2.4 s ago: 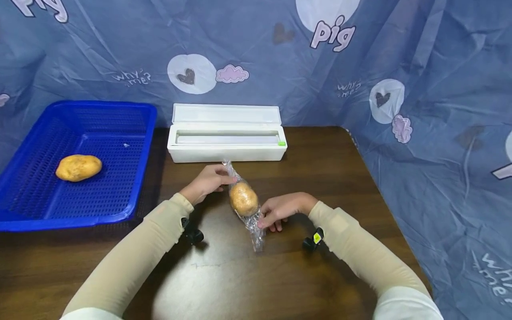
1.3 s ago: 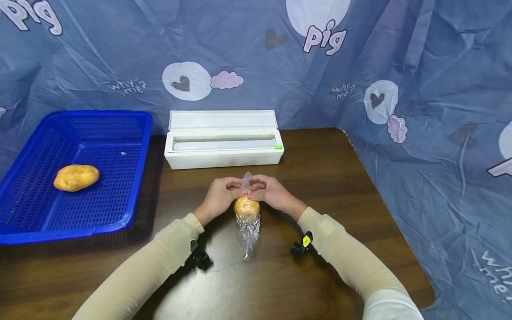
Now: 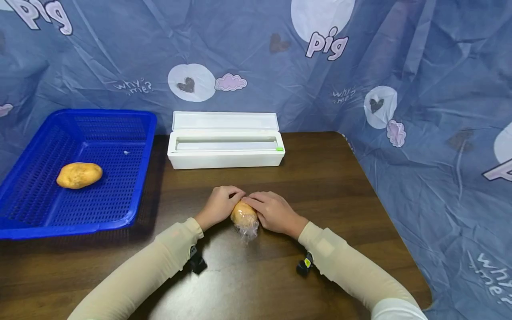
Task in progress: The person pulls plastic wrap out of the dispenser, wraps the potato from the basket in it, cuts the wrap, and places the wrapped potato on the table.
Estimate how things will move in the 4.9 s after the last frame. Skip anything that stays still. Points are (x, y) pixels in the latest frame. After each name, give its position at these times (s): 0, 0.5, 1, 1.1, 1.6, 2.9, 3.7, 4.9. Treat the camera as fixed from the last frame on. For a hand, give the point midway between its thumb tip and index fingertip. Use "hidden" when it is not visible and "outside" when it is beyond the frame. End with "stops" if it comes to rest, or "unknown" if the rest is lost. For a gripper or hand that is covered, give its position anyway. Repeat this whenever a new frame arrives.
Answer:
plastic-wrapped potato: (245, 215) (246, 216) (243, 217) (243, 217) (242, 219) (242, 218) (240, 205) (248, 196)
left hand: (243, 192) (239, 192) (235, 198) (236, 205) (242, 211) (241, 208) (239, 204) (240, 191)
right hand: (246, 200) (247, 209) (245, 211) (245, 210) (241, 213) (241, 202) (234, 193) (244, 192)

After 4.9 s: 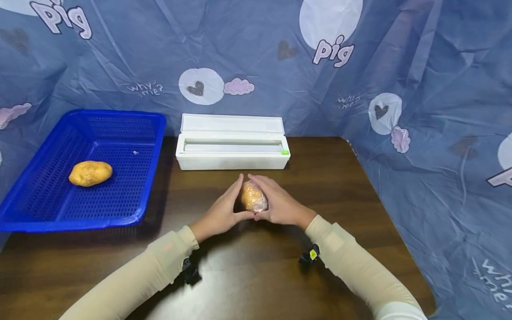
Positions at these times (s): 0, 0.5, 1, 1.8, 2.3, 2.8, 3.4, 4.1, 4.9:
plastic-wrapped potato: (254, 197) (287, 151) (304, 139) (297, 150) (295, 151) hidden hidden hidden hidden
clear plastic wrap sheet: hidden hidden hidden hidden hidden (240, 152) (237, 148) (244, 143) (234, 142)
left hand: (246, 192) (242, 193) (240, 198) (237, 200) (232, 198) (199, 163) (204, 154) (208, 148) (188, 144)
right hand: (250, 193) (282, 152) (298, 141) (293, 152) (291, 151) (274, 153) (272, 149) (272, 142) (274, 142)

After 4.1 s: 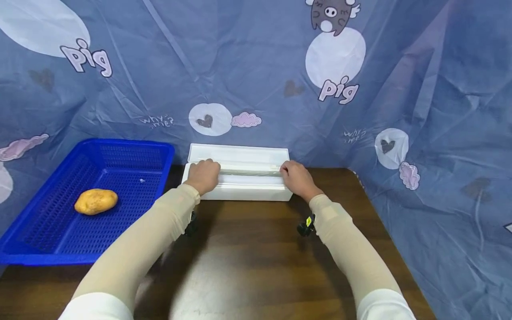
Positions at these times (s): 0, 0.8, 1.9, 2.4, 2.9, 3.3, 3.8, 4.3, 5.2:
clear plastic wrap sheet: (250, 171) (240, 169) (239, 162) (241, 160) (241, 156) (241, 152) (241, 148) (243, 144) (242, 136)
left hand: (214, 175) (194, 170) (191, 159) (190, 152) (189, 144) (187, 137) (187, 129) (188, 120) (185, 101)
right hand: (277, 170) (279, 170) (283, 158) (286, 152) (289, 146) (291, 141) (293, 132) (298, 125) (305, 109)

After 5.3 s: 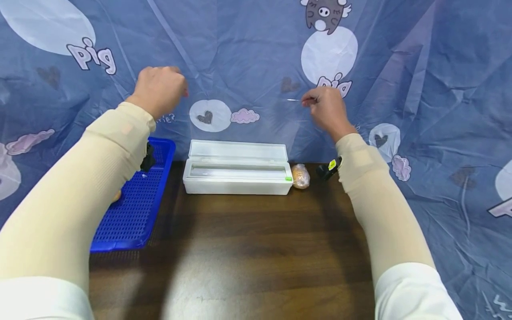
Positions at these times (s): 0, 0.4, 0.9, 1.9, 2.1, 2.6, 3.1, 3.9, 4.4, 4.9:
clear plastic wrap sheet: (241, 131) (241, 130) (242, 138) (242, 137) (242, 144) (241, 190) (239, 215) (241, 229) stops
left hand: (186, 97) (185, 94) (181, 105) (176, 107) (172, 122) (162, 201) (165, 246) (185, 275) (186, 276) (183, 280)
right hand: (301, 104) (304, 102) (310, 114) (312, 114) (315, 127) (314, 195) (307, 235) (290, 268) stops

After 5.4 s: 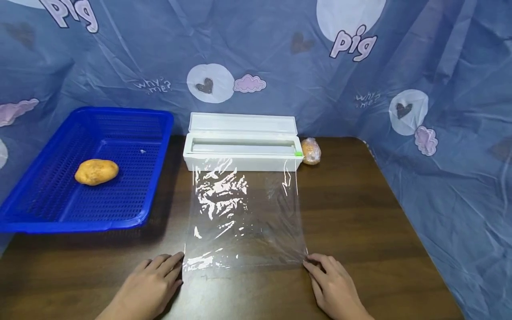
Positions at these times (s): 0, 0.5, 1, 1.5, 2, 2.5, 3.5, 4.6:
yellow potato: (97, 172) (97, 172) (100, 171) (102, 175) (114, 151) (222, 180) (247, 205) (246, 212)
left hand: (183, 265) (141, 191) (105, 171) (108, 175) (126, 156) (225, 180) (244, 201) (243, 206)
right hand: (302, 262) (306, 261) (307, 263) (307, 263) (301, 250) (269, 203) (254, 201) (249, 229)

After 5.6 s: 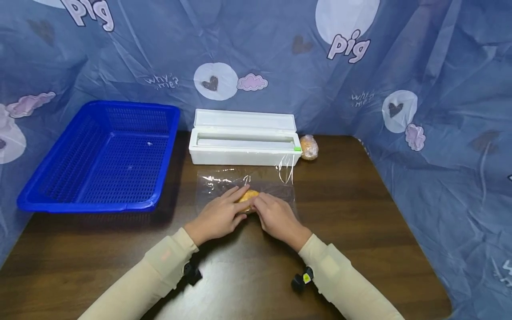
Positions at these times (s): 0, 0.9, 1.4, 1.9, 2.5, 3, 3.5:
left hand: (250, 205) (247, 203) (250, 203) (249, 200) (250, 193) (247, 183) (243, 176)
right hand: (251, 204) (255, 205) (264, 200) (246, 213) (248, 200) (248, 193) (249, 191)

